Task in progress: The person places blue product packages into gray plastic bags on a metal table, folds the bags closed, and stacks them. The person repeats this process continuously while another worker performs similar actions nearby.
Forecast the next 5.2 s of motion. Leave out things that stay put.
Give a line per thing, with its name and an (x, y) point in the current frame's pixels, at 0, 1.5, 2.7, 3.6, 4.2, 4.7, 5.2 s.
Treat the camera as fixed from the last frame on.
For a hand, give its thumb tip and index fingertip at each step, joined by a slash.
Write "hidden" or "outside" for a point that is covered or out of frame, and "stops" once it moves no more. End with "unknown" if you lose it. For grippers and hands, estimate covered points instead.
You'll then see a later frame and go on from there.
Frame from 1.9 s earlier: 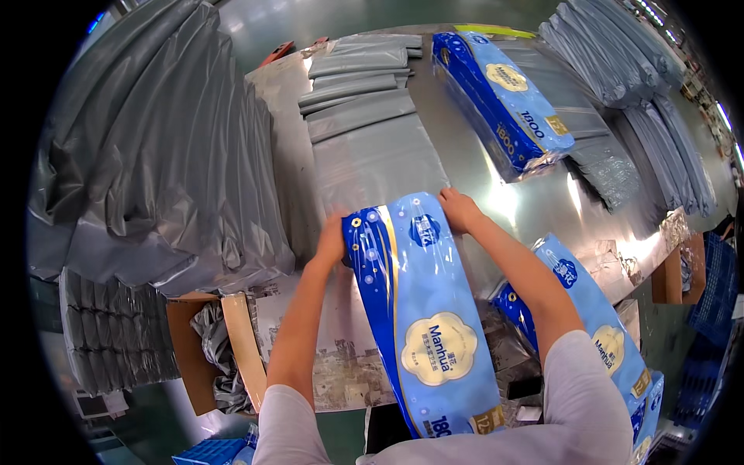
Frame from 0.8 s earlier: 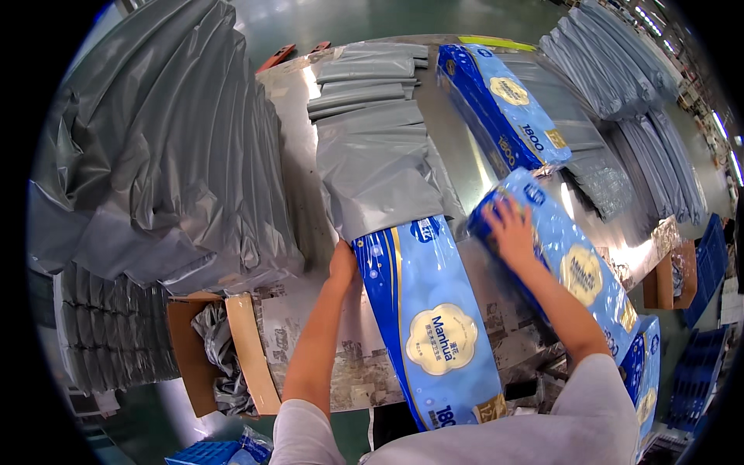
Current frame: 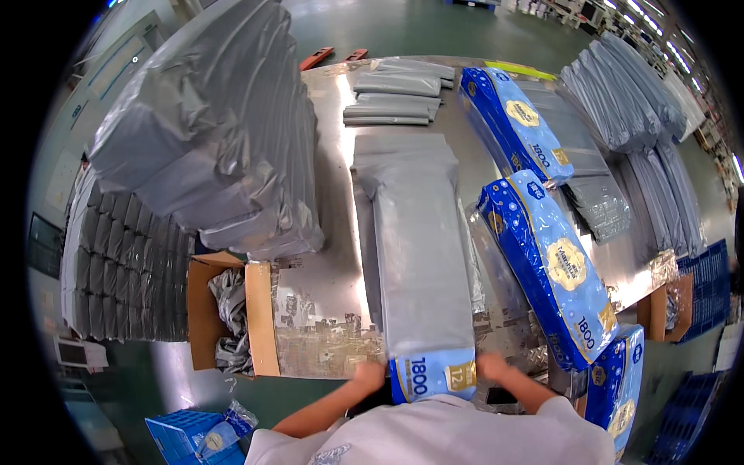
gray plastic bag: (418, 250) (416, 237) (418, 231) (416, 230) (412, 214) stops
left hand: (380, 376)/(378, 374) (312, 349)/(309, 347) (373, 342)/(381, 325) (370, 336)/(384, 327) (362, 298)/(361, 300) (376, 265)/(375, 261) (382, 260)/(378, 248)
right hand: (478, 371)/(481, 369) (475, 344)/(467, 344) (393, 345)/(392, 329) (467, 329)/(446, 328) (466, 293)/(466, 290) (457, 263)/(455, 263) (474, 264)/(459, 262)

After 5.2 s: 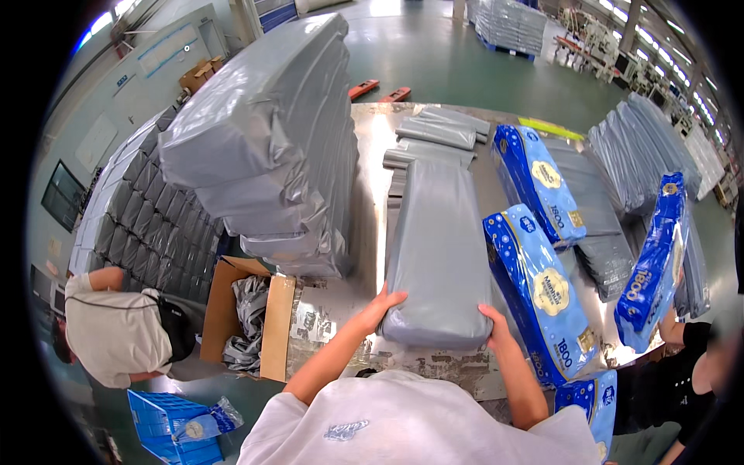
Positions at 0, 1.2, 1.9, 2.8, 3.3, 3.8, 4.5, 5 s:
gray plastic bag: (438, 256) (240, 66) (229, 53) stops
blue tissue package: (541, 293) (541, 293) (523, 288) (504, 335) (440, 339) (482, 352) (459, 358) (420, 385)
gray plastic bag: hidden (426, 270) (426, 270) (426, 270) (426, 270) (418, 248) (415, 251) (427, 250)
left hand: (404, 295)/(401, 284) (158, 132)/(157, 120) (388, 333)/(390, 326) (482, 397)/(461, 361) (415, 415)/(395, 379) (411, 287)/(405, 272) (390, 315)/(392, 301) (403, 303)/(411, 290)
right hand: (481, 309)/(468, 306) (266, 114)/(299, 85) (565, 314)/(569, 325) (533, 375)/(512, 371) (472, 382)/(459, 382) (511, 399)/(503, 399) (483, 416)/(477, 408) (460, 430)/(453, 425)

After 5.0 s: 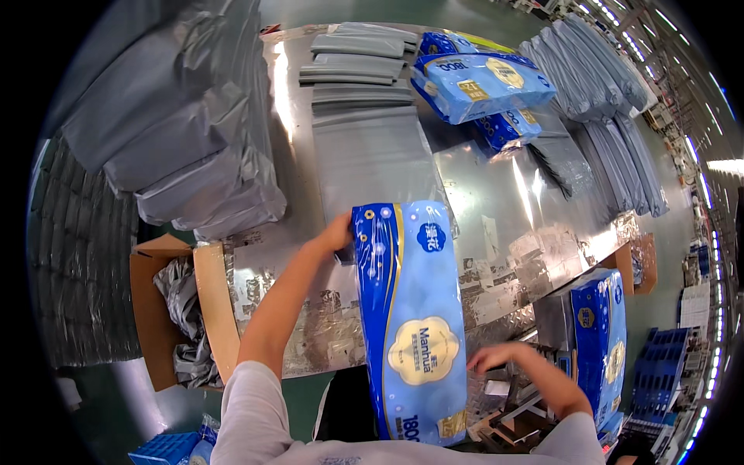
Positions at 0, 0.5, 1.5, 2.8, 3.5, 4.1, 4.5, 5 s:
gray plastic bag: (374, 163) (372, 161) (381, 157) (378, 222) (377, 220) (372, 217) (373, 205) (370, 184)
left hand: (360, 235)/(366, 216) (348, 228)/(351, 217) (342, 235)/(340, 231) (390, 353)/(388, 347) (182, 356)/(181, 357) (311, 324)/(331, 311) (305, 330)/(323, 320) (314, 272)/(316, 276)
right hand: (475, 365)/(463, 362) (440, 210)/(440, 204) (439, 230)/(442, 230) (422, 345)/(421, 349) (426, 342)/(420, 346) (433, 322)/(411, 315) (441, 324)/(425, 313) (417, 267)/(415, 281)

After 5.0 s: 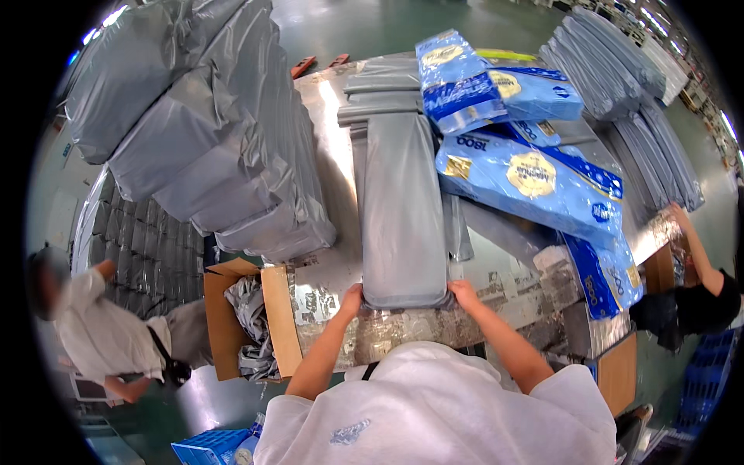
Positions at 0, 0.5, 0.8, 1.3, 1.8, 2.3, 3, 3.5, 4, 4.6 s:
gray plastic bag: (403, 212) (398, 215) (396, 225) (368, 254) (232, 4) (172, 0) (141, 14) stops
blue tissue package: (530, 183) (530, 183) (530, 183) (530, 183) (530, 183) (530, 183) (526, 201) (525, 200) (500, 263) (463, 268)
left hand: (360, 287)/(363, 291) (360, 267)/(375, 270) (359, 278)/(361, 270) (296, 394)/(294, 333) unknown
right hand: (446, 281)/(446, 293) (446, 261)/(432, 262) (436, 276)/(427, 277) (427, 382)/(419, 346) unknown

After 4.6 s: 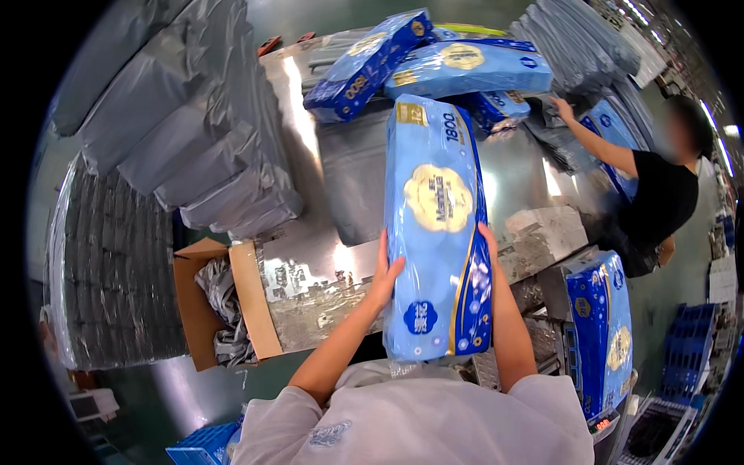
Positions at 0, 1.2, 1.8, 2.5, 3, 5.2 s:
blue tissue package: (437, 227) (403, 290) (403, 290) (403, 290) (403, 290) hidden
gray plastic bag: (355, 180) (372, 156) (385, 161) (391, 160) (378, 234) (372, 242)
left hand: (403, 257)/(386, 235) (357, 214)/(360, 202) (359, 219)/(353, 213) (361, 234)/(359, 235) (336, 359)/(330, 355) (235, 330)/(235, 329)
right hand: (479, 225)/(465, 224) (435, 185)/(435, 181) (449, 196)/(451, 189) (451, 222)/(452, 221) (438, 351)/(440, 347) (430, 356)/(426, 354)

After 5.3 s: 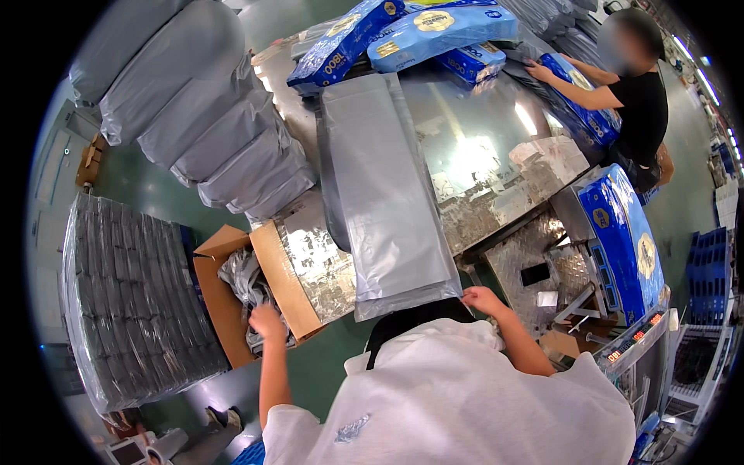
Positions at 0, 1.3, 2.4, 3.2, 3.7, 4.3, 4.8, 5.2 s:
gray plastic bag: (386, 198) (365, 176) (370, 165) (373, 173) stops
left hand: (274, 315)/(271, 310) (347, 254)/(351, 256) (342, 224)/(328, 206) (383, 275)/(380, 271) (384, 283)/(383, 280) (389, 267)/(378, 264) (380, 278)/(374, 274) (376, 284)/(368, 275)
right hand: (470, 297)/(465, 290) (427, 225)/(426, 233) (417, 175)/(405, 184) (413, 271)/(413, 268) (414, 281)/(416, 277) (400, 257)/(403, 241) (415, 267)/(418, 263) (421, 269)/(421, 256)

